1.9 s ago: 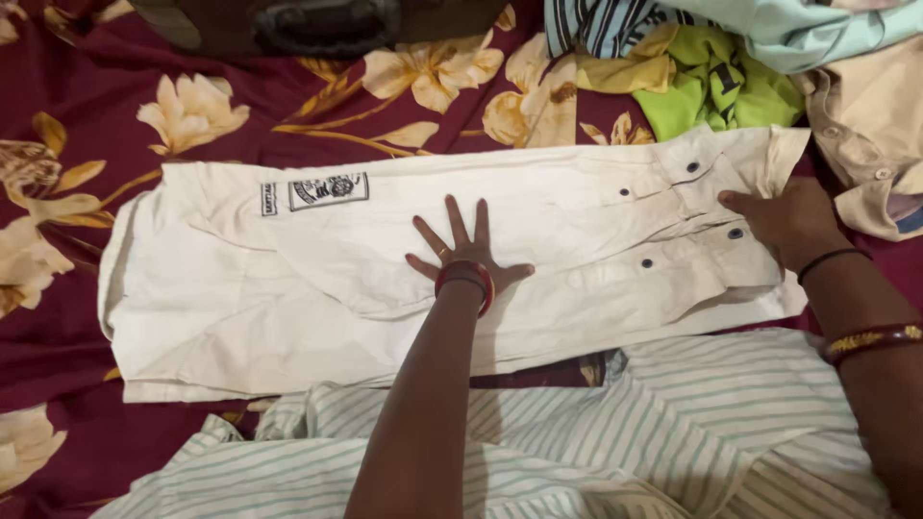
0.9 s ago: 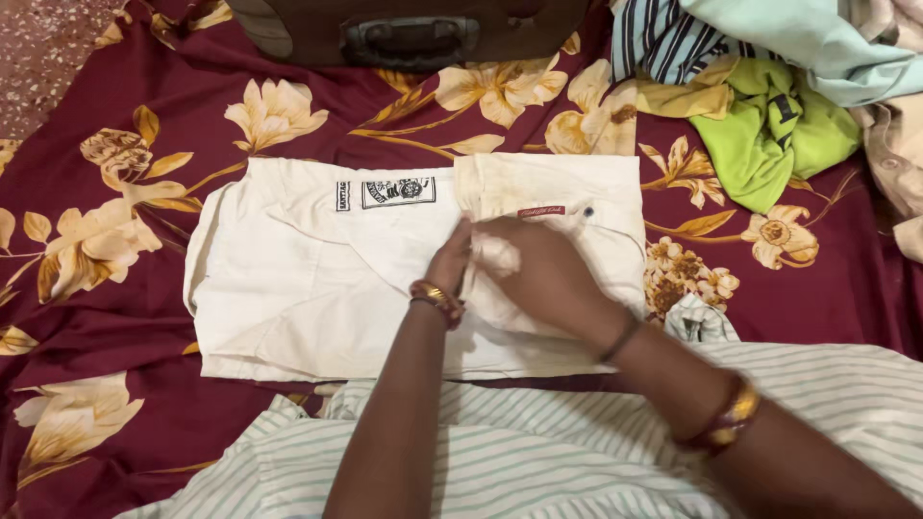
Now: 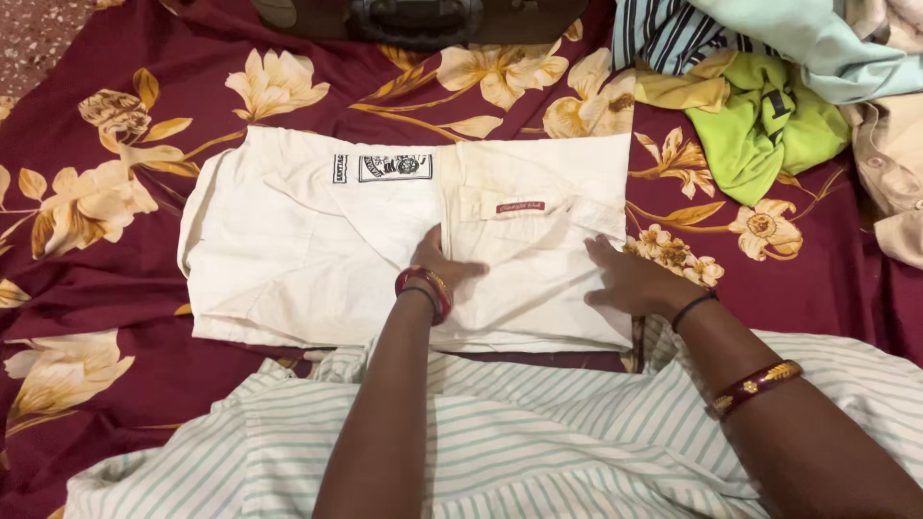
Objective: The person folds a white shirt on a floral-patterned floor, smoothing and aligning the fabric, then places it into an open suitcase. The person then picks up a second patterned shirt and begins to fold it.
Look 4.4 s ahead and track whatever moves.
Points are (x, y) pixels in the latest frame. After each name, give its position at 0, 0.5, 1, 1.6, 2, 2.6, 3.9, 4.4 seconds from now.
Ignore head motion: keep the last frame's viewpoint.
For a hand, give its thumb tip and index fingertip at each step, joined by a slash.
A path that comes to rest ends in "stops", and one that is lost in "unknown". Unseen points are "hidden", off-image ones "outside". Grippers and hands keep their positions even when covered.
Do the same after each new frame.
left hand: (485, 269)/(455, 232) (477, 267)/(452, 251) (454, 287)/(443, 233) (453, 261)/(455, 229) (494, 258)/(474, 243) (453, 238)/(443, 226) (482, 200)/(465, 167) (450, 213)/(441, 177)
right hand: (590, 299)/(592, 242) (595, 296)/(601, 284) (578, 321)/(573, 322) (580, 277)/(577, 264) (571, 224)/(557, 205) (528, 237)/(521, 219) (499, 251)/(503, 226) (493, 259)/(496, 252)

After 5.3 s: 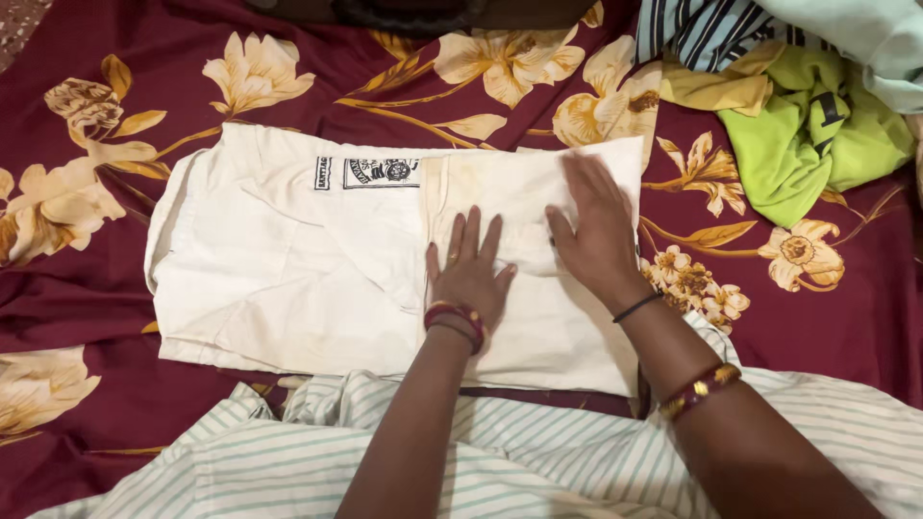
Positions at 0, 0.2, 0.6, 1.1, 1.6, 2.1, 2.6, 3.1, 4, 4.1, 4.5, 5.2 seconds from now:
left hand: (512, 266)/(498, 212) (513, 265)/(494, 213) (519, 264)/(494, 207) (515, 268)/(504, 231) (637, 378)/(635, 367) (636, 384)/(634, 360) (650, 358)/(646, 351) (648, 353)/(647, 351) (524, 293)/(525, 296) (487, 272)/(486, 274) (434, 262)/(435, 253) (469, 237)/(451, 200)
right hand: (549, 210)/(566, 155) (546, 220)/(582, 167) (563, 211)/(600, 162) (706, 272)/(697, 255) (647, 276)/(649, 262) (650, 261)/(652, 254) (646, 270)/(648, 250) (652, 257)/(653, 249) (660, 264)/(636, 257) (654, 272)/(630, 267) (560, 404)/(549, 395) (593, 246)/(599, 206)

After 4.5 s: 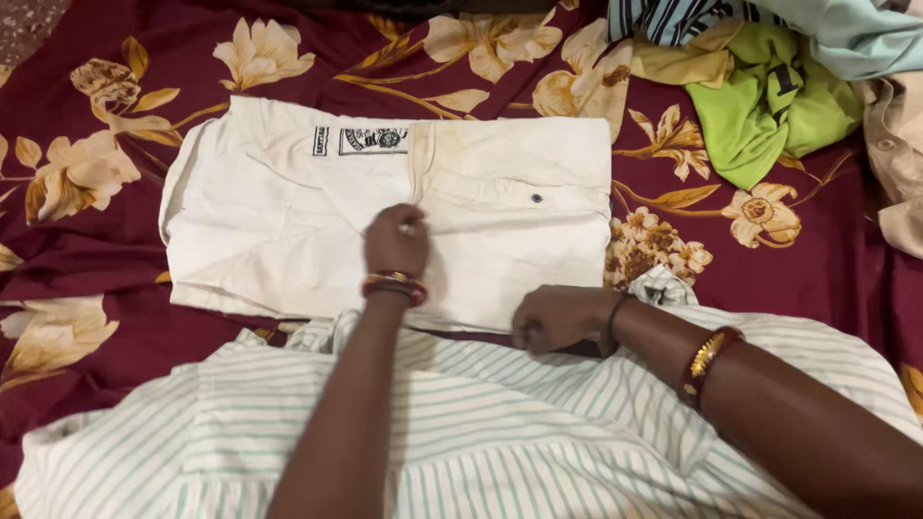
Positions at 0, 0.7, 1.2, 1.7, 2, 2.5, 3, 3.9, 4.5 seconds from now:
white button-up shirt: (387, 219) (389, 224) (389, 224) (389, 224) (389, 224) (391, 226) (398, 236) (398, 232) (388, 219)
left hand: (419, 223)/(421, 216) (452, 204)/(436, 171) (439, 189)/(440, 147) (494, 171)/(468, 132) (467, 168)/(445, 120) (470, 174)/(458, 117) (469, 176)/(458, 119) (470, 164)/(452, 120) (449, 160)/(433, 116)
right hand: (529, 347)/(521, 342) (561, 209)/(567, 174) (546, 200)/(558, 157) (515, 168)/(537, 129) (545, 149)/(579, 119) (512, 152)/(510, 136) (510, 145)/(515, 148) (495, 152)/(496, 150) (508, 156)/(503, 129)

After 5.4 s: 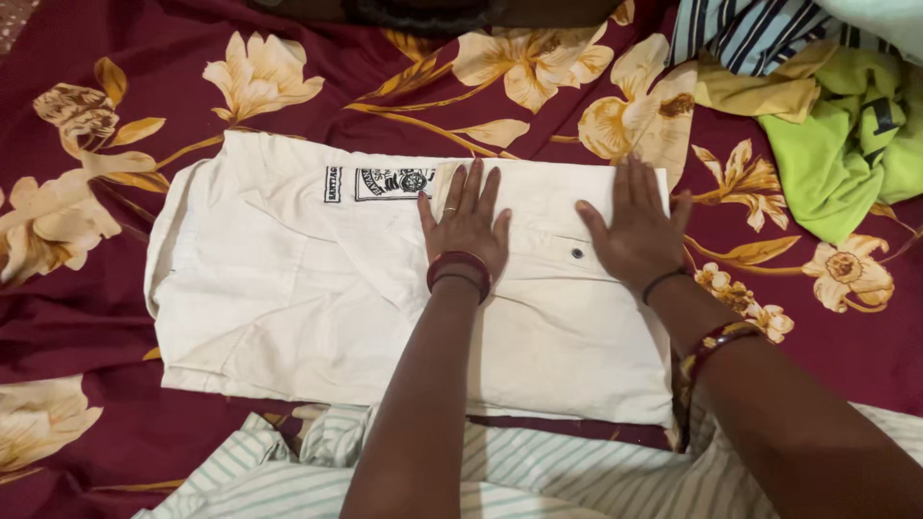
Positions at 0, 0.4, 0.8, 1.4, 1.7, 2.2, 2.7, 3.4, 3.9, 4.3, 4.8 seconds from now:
white button-up shirt: (412, 281) (412, 281) (412, 281) (412, 281) (430, 281) (430, 287) (428, 284) (429, 278) (429, 277) (435, 280) (602, 298)
left hand: (505, 213)/(493, 169) (462, 211)/(428, 168) (541, 283)/(516, 231) (427, 282)/(429, 270) (453, 311)/(453, 297) (449, 331)/(440, 325) (470, 321)/(450, 309) (466, 349)/(441, 336) (520, 344)/(482, 273) (515, 341)/(491, 268) (622, 363)/(604, 278)
right hand: (581, 207)/(627, 160) (645, 221)/(706, 176) (564, 298)/(606, 238) (588, 332)/(619, 261) (575, 365)/(590, 293) (575, 363)/(589, 294) (573, 362)/(586, 296) (570, 362)/(583, 296) (624, 298)/(643, 268) (655, 281)/(662, 278) (884, 236)/(870, 215)

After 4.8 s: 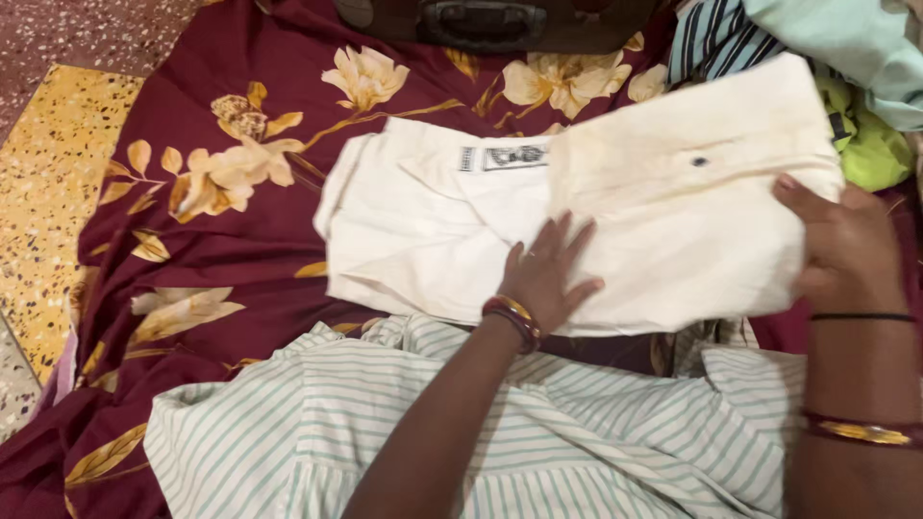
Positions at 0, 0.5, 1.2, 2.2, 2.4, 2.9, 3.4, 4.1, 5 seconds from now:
white button-up shirt: (577, 213) (538, 236) (454, 234) (418, 161) (427, 36) (555, 218) (570, 213) (568, 216) (576, 222)
left hand: (595, 286)/(584, 226) (533, 230)/(524, 216) (424, 221)/(401, 203) (351, 130)/(345, 105) (417, 60)/(431, 33) (531, 290)/(542, 276) (483, 246)/(460, 216) (479, 254)/(455, 222) (488, 252)/(464, 201)
right hand: (759, 189)/(755, 181) (679, 191)/(675, 183) (454, 266)/(469, 219) (460, 266)/(465, 205) (556, 235)/(583, 177) (650, 262)/(664, 233) (672, 257)/(675, 254) (652, 273)/(656, 273) (677, 242)/(707, 211)

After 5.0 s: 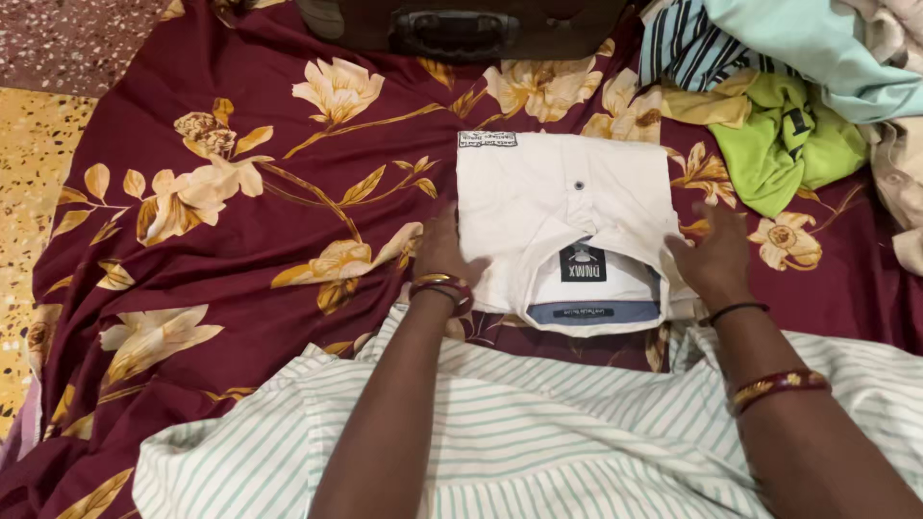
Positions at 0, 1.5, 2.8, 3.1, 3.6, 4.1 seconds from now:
white button-up shirt: (568, 228) (559, 237) (558, 235) (559, 235) (564, 238) (552, 245)
left hand: (483, 263)/(455, 214) (546, 205)/(524, 157) (639, 234)/(623, 240) (658, 223)/(639, 228) (673, 239)/(663, 226) (677, 267)/(655, 256)
right hand: (667, 241)/(694, 210) (561, 188)/(588, 154) (702, 221)/(687, 211) (657, 218)/(652, 213) (657, 196)/(635, 196) (642, 201)/(633, 179)

